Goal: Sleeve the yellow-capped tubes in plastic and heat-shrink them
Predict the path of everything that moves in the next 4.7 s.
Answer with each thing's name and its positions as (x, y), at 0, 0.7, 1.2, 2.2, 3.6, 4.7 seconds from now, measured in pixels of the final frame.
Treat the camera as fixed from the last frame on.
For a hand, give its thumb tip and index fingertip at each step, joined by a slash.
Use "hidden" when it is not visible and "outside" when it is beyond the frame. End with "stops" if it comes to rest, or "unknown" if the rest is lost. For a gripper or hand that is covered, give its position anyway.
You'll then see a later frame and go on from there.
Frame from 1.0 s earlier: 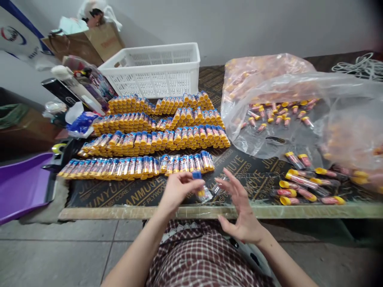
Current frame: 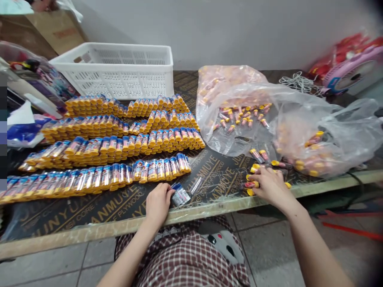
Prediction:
yellow-capped pink tube: (253, 184) (212, 197) (203, 199) (191, 206) hidden hidden
yellow-capped pink tube: (251, 178) (251, 178) (251, 178) (251, 178) (252, 176) (202, 189)
clear sleeve with blue band: (176, 189) (180, 187) (179, 186) (190, 198) hidden hidden
clear sleeve with blue band: hidden hidden hidden hidden (176, 189) (175, 181)
left hand: (172, 189)/(171, 193) (183, 190)/(176, 184) (177, 183)/(176, 187) (195, 197)/(196, 201) (175, 190)/(172, 189) (174, 181)/(173, 182)
right hand: (255, 184)/(249, 179) (204, 197)/(205, 187) (196, 197)/(203, 185) (200, 215)/(192, 184) (250, 176)/(248, 174) (211, 202)/(209, 193)

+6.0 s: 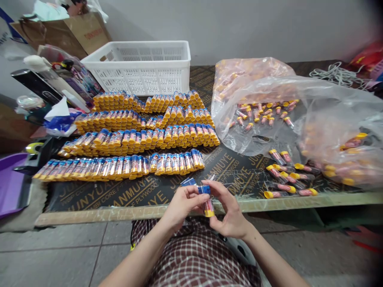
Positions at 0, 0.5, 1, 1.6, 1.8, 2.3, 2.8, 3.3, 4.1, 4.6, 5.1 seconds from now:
yellow-capped pink tube: (207, 203) (205, 202) (156, 161) hidden hidden hidden hidden hidden hidden hidden hidden
yellow-capped pink tube: (274, 172) (274, 172) (274, 172) (272, 168) (271, 165) (224, 183) (218, 186) (215, 188) (216, 187) (204, 189) (208, 203)
clear sleeve with blue band: (205, 195) (204, 193) (157, 158) hidden hidden hidden hidden hidden hidden hidden hidden
clear sleeve with blue band: hidden hidden hidden hidden hidden (190, 184) (192, 181) (189, 176) (193, 178) (196, 180) (206, 196)
left hand: (210, 196)/(207, 198) (210, 194)/(208, 195) (160, 157)/(153, 162) (188, 185)/(186, 182) (188, 184)/(185, 187) (187, 186)/(187, 190) (192, 182)/(189, 178) (187, 174)/(187, 179) (187, 173)/(185, 176) (189, 174)/(188, 176) (209, 192)/(209, 193)
right hand: (214, 214)/(208, 184) (211, 212)/(211, 180) (222, 195)/(230, 169) (269, 168)/(270, 161) (263, 167)/(266, 153) (226, 186)/(222, 181) (226, 197)/(222, 187) (224, 201)/(219, 191) (223, 201)/(220, 188) (217, 203)/(208, 192) (215, 214)/(208, 182)

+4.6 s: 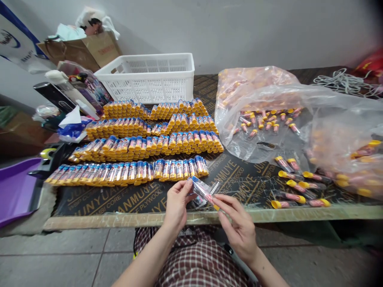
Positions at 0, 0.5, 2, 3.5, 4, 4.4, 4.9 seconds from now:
yellow-capped pink tube: (208, 197) (212, 212) (212, 167) stops
yellow-capped pink tube: (287, 175) (287, 175) (282, 172) (214, 212) (215, 212) (225, 170) (222, 165)
clear sleeve with blue band: (200, 187) (210, 205) (211, 165) stops
clear sleeve with blue band: hidden hidden (198, 194) (212, 204) (213, 204) (224, 168) (221, 163)
left hand: (193, 181)/(192, 183) (213, 200)/(213, 201) (199, 189)/(197, 190) (217, 204)/(214, 203) (218, 206)/(215, 204) (193, 189)/(193, 188) (191, 192)/(189, 195)
right hand: (222, 212)/(212, 200) (220, 223)/(212, 190) (283, 173)/(275, 165) (221, 224)/(211, 191) (222, 225)/(217, 190) (228, 180)/(224, 155) (223, 187)/(212, 174)

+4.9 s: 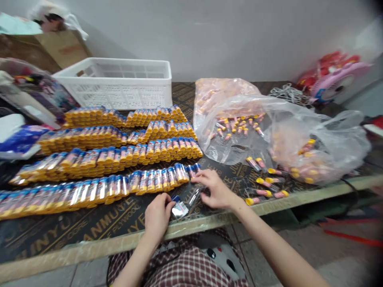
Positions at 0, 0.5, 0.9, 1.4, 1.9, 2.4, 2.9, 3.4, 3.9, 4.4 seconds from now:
yellow-capped pink tube: (275, 171) (275, 171) (274, 169) (264, 163) (211, 191) (204, 195) (190, 204) (197, 221) (199, 207) (202, 169)
clear sleeve with blue band: hidden hidden hidden (208, 194) (183, 190) (178, 189) (181, 195) (195, 213) (198, 203) (201, 168)
stack of blue-banded plastic sleeves: (179, 207) (185, 199) (213, 202) (212, 200) (209, 202) stops
clear empty plastic tube: (195, 197) (225, 187) (239, 183) stops
left hand: (171, 201)/(170, 205) (182, 197)/(177, 198) (205, 193)/(207, 196) (204, 193)/(203, 196) (184, 192)/(176, 183) (173, 185)/(173, 189) (183, 190)/(180, 188) (201, 212)/(199, 209) (195, 203)/(194, 201) (204, 194)/(202, 192)
right hand: (202, 192)/(190, 181) (236, 180)/(233, 174) (276, 170)/(269, 165) (263, 169)/(261, 160) (217, 199)/(214, 190) (212, 209)/(209, 197) (206, 215)/(195, 206) (207, 231)/(196, 198) (206, 213)/(197, 185) (203, 177)/(195, 158)

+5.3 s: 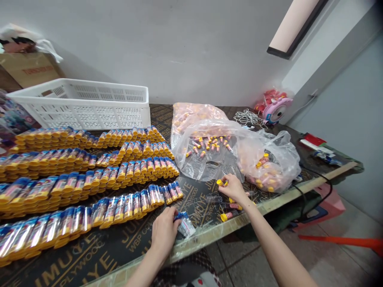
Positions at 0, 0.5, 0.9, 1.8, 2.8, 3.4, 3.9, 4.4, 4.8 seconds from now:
yellow-capped pink tube: (222, 183) (197, 199) (186, 217) (173, 245) (176, 188) hidden hidden hidden hidden
yellow-capped pink tube: (221, 186) (221, 186) (221, 186) (221, 186) (221, 186) (221, 186) (178, 219) (168, 226) (170, 236)
clear sleeve with blue band: (180, 218) (173, 210) (164, 212) (175, 233) (175, 185) hidden hidden hidden hidden
clear sleeve with blue band: hidden hidden hidden hidden hidden (181, 218) (159, 209) (165, 215) (172, 223)
left hand: (177, 220)/(178, 218) (175, 212)/(173, 211) (159, 207)/(160, 213) (180, 233)/(179, 228) (178, 220)/(176, 220) (179, 217)/(173, 221) (160, 207)/(159, 210) (157, 206)/(161, 210) (176, 224)/(177, 223)
right hand: (221, 186)/(222, 185) (205, 207)/(204, 200) (198, 231)/(195, 220) (187, 252)/(175, 219) (180, 196)/(172, 175) (220, 188)/(217, 172) (195, 228)/(192, 218) (187, 236)/(180, 226) (186, 241)/(181, 211)

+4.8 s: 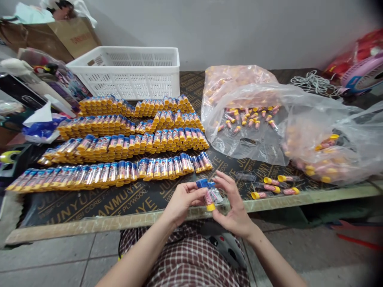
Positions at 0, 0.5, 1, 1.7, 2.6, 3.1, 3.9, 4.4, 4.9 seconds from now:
yellow-capped pink tube: (208, 199) (210, 203) (213, 166) (207, 161) (207, 161) (207, 161) (207, 161) (207, 161) hidden
yellow-capped pink tube: (272, 182) (272, 182) (272, 182) (272, 181) (221, 185) (208, 192) (210, 205) (207, 201) (198, 160)
clear sleeve with blue band: (205, 189) (208, 196) (212, 163) (206, 158) (206, 158) (206, 158) (206, 158) (206, 158) hidden
clear sleeve with blue band: hidden hidden hidden (209, 188) (192, 175) (194, 179) (207, 196) (205, 194) (197, 158)
left hand: (209, 190)/(209, 190) (213, 197)/(212, 199) (209, 187)/(208, 187) (206, 188)/(207, 190) (191, 171)/(189, 173) (187, 170)/(186, 175) (215, 197)/(212, 193) (213, 196)/(210, 191) (202, 189)/(203, 187)
right hand: (216, 206)/(215, 180) (216, 214)/(213, 181) (217, 178)/(214, 152) (272, 177)/(264, 173) (228, 196)/(227, 186) (218, 204)/(213, 195) (217, 214)/(209, 183) (215, 213)/(207, 181) (200, 169)/(190, 147)

